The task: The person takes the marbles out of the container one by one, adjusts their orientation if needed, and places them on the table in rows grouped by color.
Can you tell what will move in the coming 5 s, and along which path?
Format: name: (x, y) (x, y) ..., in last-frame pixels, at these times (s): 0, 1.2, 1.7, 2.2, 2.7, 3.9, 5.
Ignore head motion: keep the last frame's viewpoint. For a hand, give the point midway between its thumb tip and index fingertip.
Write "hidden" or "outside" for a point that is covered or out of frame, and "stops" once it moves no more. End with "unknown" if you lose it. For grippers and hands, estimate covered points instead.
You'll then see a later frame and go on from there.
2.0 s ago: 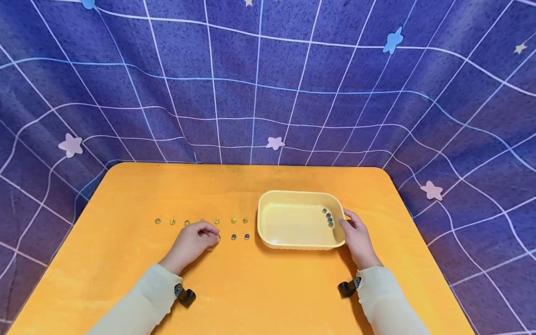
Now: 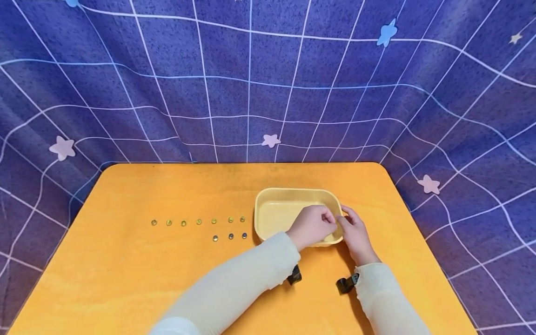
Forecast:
dark glass marble: hidden hidden hidden hidden hidden (325, 220) (235, 224)
left hand: (328, 226) (326, 222) (325, 222) (323, 228) (326, 234) (322, 224) (229, 225)

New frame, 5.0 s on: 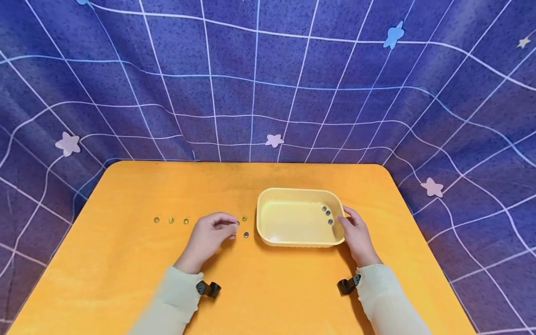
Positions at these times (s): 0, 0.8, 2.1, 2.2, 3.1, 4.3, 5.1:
dark glass marble: (238, 223) (197, 231) (202, 236) (202, 236) hidden (202, 237) (202, 237)
left hand: (232, 223) (191, 233) (198, 237) (198, 237) (200, 229) (326, 222) (330, 217)

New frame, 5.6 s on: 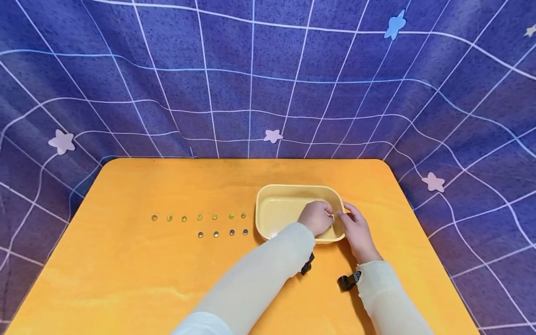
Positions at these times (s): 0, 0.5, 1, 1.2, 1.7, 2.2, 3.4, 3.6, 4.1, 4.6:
dark glass marble: hidden hidden hidden hidden (312, 222) (275, 243) (180, 219) (178, 223) (180, 232) (181, 238)
left hand: (328, 217) (327, 223) (325, 220) (323, 220) (307, 225) (270, 245) (175, 219) (172, 223) (176, 231) (176, 237)

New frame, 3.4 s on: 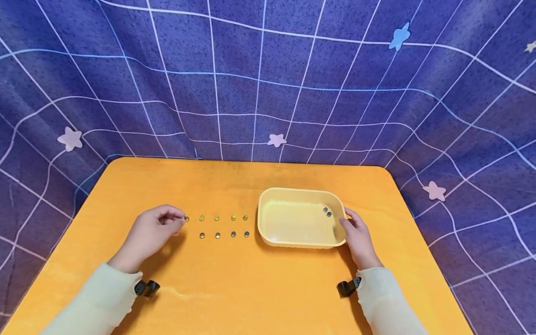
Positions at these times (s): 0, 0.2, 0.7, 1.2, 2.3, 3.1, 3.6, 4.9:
dark glass marble: (184, 219) (182, 222) (184, 231) (184, 237) stops
left hand: (180, 219) (176, 222) (179, 230) (179, 237) (180, 234) (239, 235) (295, 227) (326, 211)

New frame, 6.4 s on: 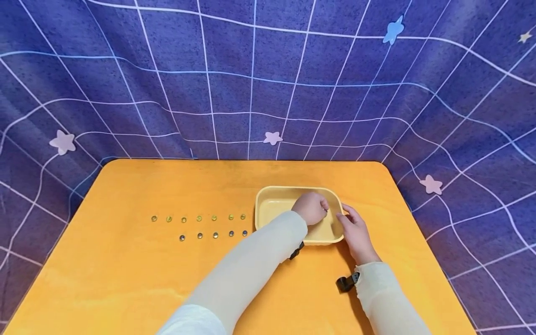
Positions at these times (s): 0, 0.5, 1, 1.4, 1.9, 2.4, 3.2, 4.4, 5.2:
blue glass marble: hidden (323, 212) (300, 222) (264, 230) (198, 229) (160, 230) (165, 237) hidden (166, 239)
left hand: (321, 212) (319, 214) (297, 225) (261, 231) (196, 228) (157, 228) (163, 237) (191, 232) (284, 236)

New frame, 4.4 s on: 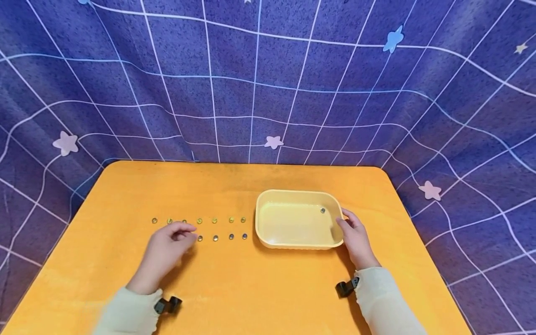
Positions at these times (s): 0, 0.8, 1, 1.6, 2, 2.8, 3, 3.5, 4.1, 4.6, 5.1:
left hand: (192, 234) (285, 239) (302, 233) (323, 214) (325, 203) (321, 209) (321, 209) (319, 213) (321, 216) (323, 212) (328, 211)

